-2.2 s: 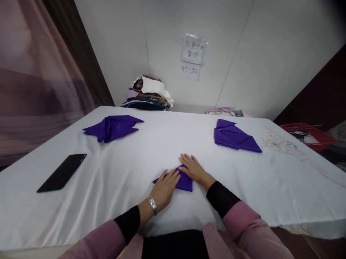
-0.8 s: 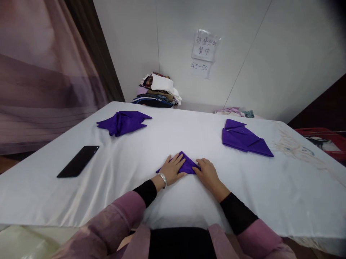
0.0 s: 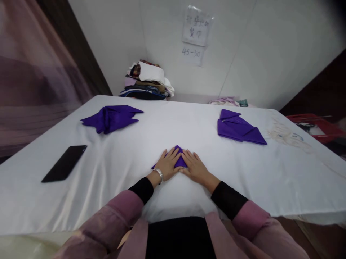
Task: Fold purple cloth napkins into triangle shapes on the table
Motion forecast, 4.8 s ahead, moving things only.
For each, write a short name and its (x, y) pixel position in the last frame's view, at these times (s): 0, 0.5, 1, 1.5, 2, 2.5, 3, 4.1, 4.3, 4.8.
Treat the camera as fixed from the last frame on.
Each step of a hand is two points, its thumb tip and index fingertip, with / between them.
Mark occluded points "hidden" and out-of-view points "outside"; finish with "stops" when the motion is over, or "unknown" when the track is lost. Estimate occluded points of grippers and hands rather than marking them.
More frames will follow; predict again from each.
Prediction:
left hand: (182, 167)/(182, 153) (150, 172)/(148, 161) (152, 167)/(154, 168) (178, 165)/(178, 153) (180, 167)/(181, 153) (181, 166)/(181, 152) (179, 165)/(182, 153) (172, 169)/(169, 154) (162, 171)/(160, 157) (187, 163)/(183, 149)

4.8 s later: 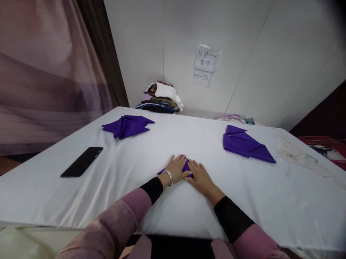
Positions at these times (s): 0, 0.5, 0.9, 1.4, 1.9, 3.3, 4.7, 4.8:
left hand: (192, 173)/(188, 159) (190, 172)/(188, 159) (171, 168)/(170, 160) (166, 173)/(166, 167) (157, 174)/(161, 170) (191, 177)/(187, 161) unknown

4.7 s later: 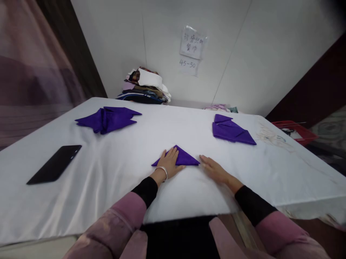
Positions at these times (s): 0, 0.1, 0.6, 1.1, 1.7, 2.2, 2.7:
purple cloth napkin: (180, 158) (180, 158) (180, 158) (179, 158) (177, 158) (178, 167) (204, 178)
right hand: (202, 165)/(199, 156) (204, 158)/(200, 154) (185, 155)/(185, 154) (181, 153)/(182, 152) (182, 156)/(183, 156) (185, 163)/(187, 161) (214, 181)/(204, 165)

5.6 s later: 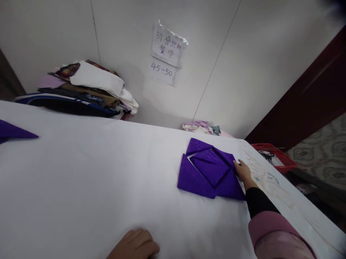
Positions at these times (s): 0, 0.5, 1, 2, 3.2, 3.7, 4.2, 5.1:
purple cloth napkin: (12, 131) (12, 131) (12, 131) (12, 131) (11, 138) (90, 193) (77, 234) (92, 226)
right hand: (234, 161)/(238, 160) (235, 164)/(237, 163) (244, 169)/(239, 169) unknown

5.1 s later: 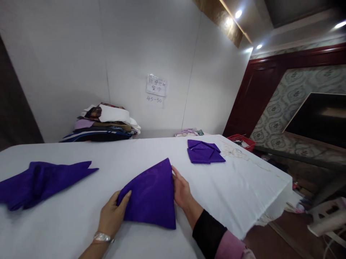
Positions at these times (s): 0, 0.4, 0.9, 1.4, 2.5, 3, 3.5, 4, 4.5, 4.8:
purple cloth napkin: (151, 196) (140, 204) (140, 209) (139, 207) (139, 209) (143, 211) (159, 206) (154, 207) (168, 208) (178, 213)
left hand: (131, 192)/(130, 192) (115, 192)/(115, 192) (113, 194)/(116, 194) (151, 210)/(154, 211) (153, 209)/(151, 212) (144, 203)/(139, 213) (140, 202)/(136, 212) (175, 241)/(177, 235) (160, 224)/(175, 200) (145, 212)/(153, 209)
right hand: (176, 174)/(170, 168) (170, 189)/(173, 176) (171, 191)/(172, 180) (155, 207)/(154, 195) (147, 231)/(145, 221) (161, 204)/(160, 209) (198, 185)/(197, 187) (171, 242)/(166, 202) (194, 231)/(184, 231) (216, 213)/(211, 210)

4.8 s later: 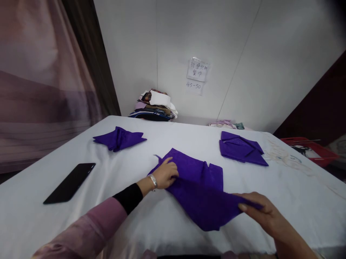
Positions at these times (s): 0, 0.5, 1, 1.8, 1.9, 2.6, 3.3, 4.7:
purple cloth napkin: (199, 190) (189, 151) (186, 133) (175, 192) (175, 189) (175, 180) (174, 179) (179, 180)
left hand: (173, 179)/(179, 179) (154, 124)/(154, 125) (99, 118)/(107, 108) (126, 192)/(132, 189) (130, 182)/(135, 179) (139, 160)/(137, 153) (138, 157)/(137, 152) (142, 162)/(140, 158)
right hand: (238, 209)/(233, 204) (231, 129)/(231, 131) (260, 139)/(253, 134) (234, 185)/(230, 186) (228, 177)/(225, 179) (210, 160)/(210, 160) (211, 160)/(210, 157) (189, 187)/(191, 174)

